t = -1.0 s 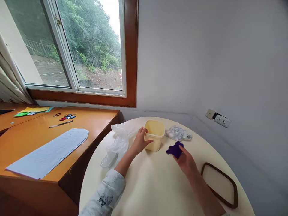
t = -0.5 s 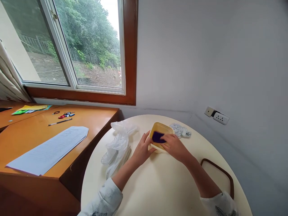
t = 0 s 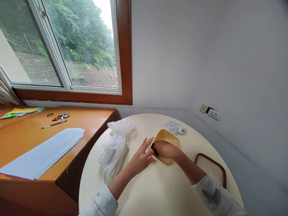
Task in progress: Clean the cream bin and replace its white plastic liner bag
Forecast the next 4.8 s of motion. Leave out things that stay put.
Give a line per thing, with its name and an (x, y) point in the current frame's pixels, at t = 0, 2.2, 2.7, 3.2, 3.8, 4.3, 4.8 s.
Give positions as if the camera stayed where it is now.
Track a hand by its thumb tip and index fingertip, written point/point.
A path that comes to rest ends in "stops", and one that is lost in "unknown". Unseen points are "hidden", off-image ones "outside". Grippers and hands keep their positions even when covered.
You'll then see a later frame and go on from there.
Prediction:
cream plastic bin: (165, 146) (165, 147) (164, 150) (161, 145) (163, 141) (160, 142) (160, 145)
purple cloth: (154, 149) (157, 145) (155, 150) (152, 156) (157, 152) (158, 153) (160, 151)
left hand: (153, 156)/(154, 156) (156, 159)/(156, 155) (159, 161)/(157, 152) (155, 157)/(153, 143) (154, 154)/(154, 142) (157, 155)/(162, 144) (159, 159)/(160, 144)
right hand: (157, 152)/(158, 155) (160, 148)/(156, 146) unknown

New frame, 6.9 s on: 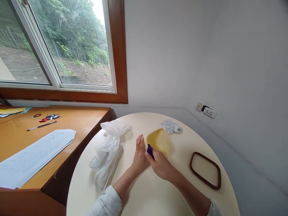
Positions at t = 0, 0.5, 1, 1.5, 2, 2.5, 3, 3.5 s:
cream plastic bin: (158, 143) (158, 146) (161, 148) (161, 144) (158, 143) (157, 148) (158, 148) (159, 145)
purple cloth: (150, 151) (152, 156) (156, 149) (163, 159) (154, 154) (154, 155) (157, 156) (161, 158)
left hand: (151, 152)/(144, 137) (153, 156)/(146, 137) (156, 158)/(150, 139) (154, 161)/(153, 130) (153, 155)/(147, 138) (151, 158)/(151, 140) (151, 158)/(152, 139) (152, 157)/(151, 135)
right hand: (146, 152)/(146, 157) (153, 161)/(152, 164) (152, 156)/(154, 158) (166, 163)/(162, 164) (154, 158)/(149, 150) (154, 158)/(151, 160) unknown

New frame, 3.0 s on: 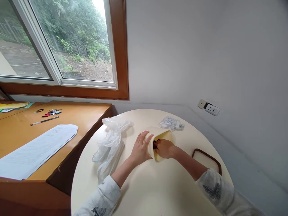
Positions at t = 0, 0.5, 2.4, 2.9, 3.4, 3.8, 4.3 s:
cream plastic bin: (159, 144) (161, 142) (157, 145) (155, 142) (153, 139) (162, 137) (168, 128)
purple cloth: (158, 152) (162, 154) (174, 126) (173, 146) (178, 148) (214, 159) (193, 167)
left hand: (153, 154)/(153, 135) (154, 153)/(153, 131) (152, 160)/(147, 130) unknown

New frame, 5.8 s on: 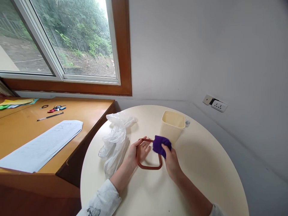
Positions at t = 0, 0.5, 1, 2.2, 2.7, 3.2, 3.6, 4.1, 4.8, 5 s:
purple cloth: (162, 145) (146, 141) (141, 156) (148, 165) (162, 161) (161, 153) (180, 159) (193, 163) (201, 164) (204, 165)
brown bin rim ring: (149, 154) (149, 154) (147, 153) (151, 149) (148, 150) (150, 152) (150, 148) (154, 153) (161, 158) (168, 162)
left hand: (144, 140)/(145, 137) (140, 137)/(146, 139) (143, 142)/(142, 137) (146, 141)/(145, 138) (142, 142)/(143, 136) (143, 149)/(144, 137) (143, 144)/(142, 137) (144, 139)/(143, 142) (150, 145)/(152, 144) (154, 147)/(157, 145)
right hand: (161, 143)/(157, 141) (144, 144)/(143, 136) (143, 164)/(134, 150) (156, 166)/(143, 158) (173, 164)/(157, 158) (171, 159)/(157, 148) (181, 157)/(175, 155) (191, 155)/(188, 156) (200, 154)/(197, 150) (182, 161)/(179, 152)

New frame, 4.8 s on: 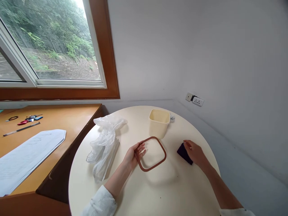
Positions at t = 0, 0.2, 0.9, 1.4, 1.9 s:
brown bin rim ring: (151, 154) (156, 155) (187, 155) stops
left hand: (140, 144)/(142, 142) (143, 145)/(146, 142) (149, 148)/(152, 147) (130, 136)/(129, 130) (117, 125)/(115, 125)
right hand: (184, 145)/(181, 142) (168, 152)/(166, 145) (197, 151)/(195, 147) (196, 146)/(194, 144) (163, 152)/(158, 149)

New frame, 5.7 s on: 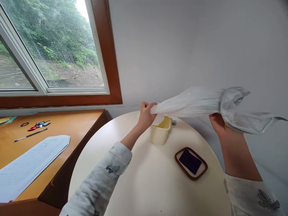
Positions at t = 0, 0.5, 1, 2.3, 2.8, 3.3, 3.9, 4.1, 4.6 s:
cream plastic bin: (160, 131) (160, 131) (162, 132) (152, 142) stops
white plastic liner bag: (216, 107) (190, 103) (166, 114) (159, 123) (160, 122) (160, 119) (156, 117) (156, 118) (158, 126)
left hand: (157, 112)/(157, 104) (165, 122)/(162, 120) (163, 132)/(157, 131) (149, 124)/(150, 121) (148, 123)/(150, 122) (147, 121)/(144, 123) (145, 120)/(142, 122) (142, 120)/(139, 122) (122, 122)/(119, 123)
right hand: (228, 104)/(228, 102) (189, 96)/(186, 99) (162, 111)/(162, 110) unknown

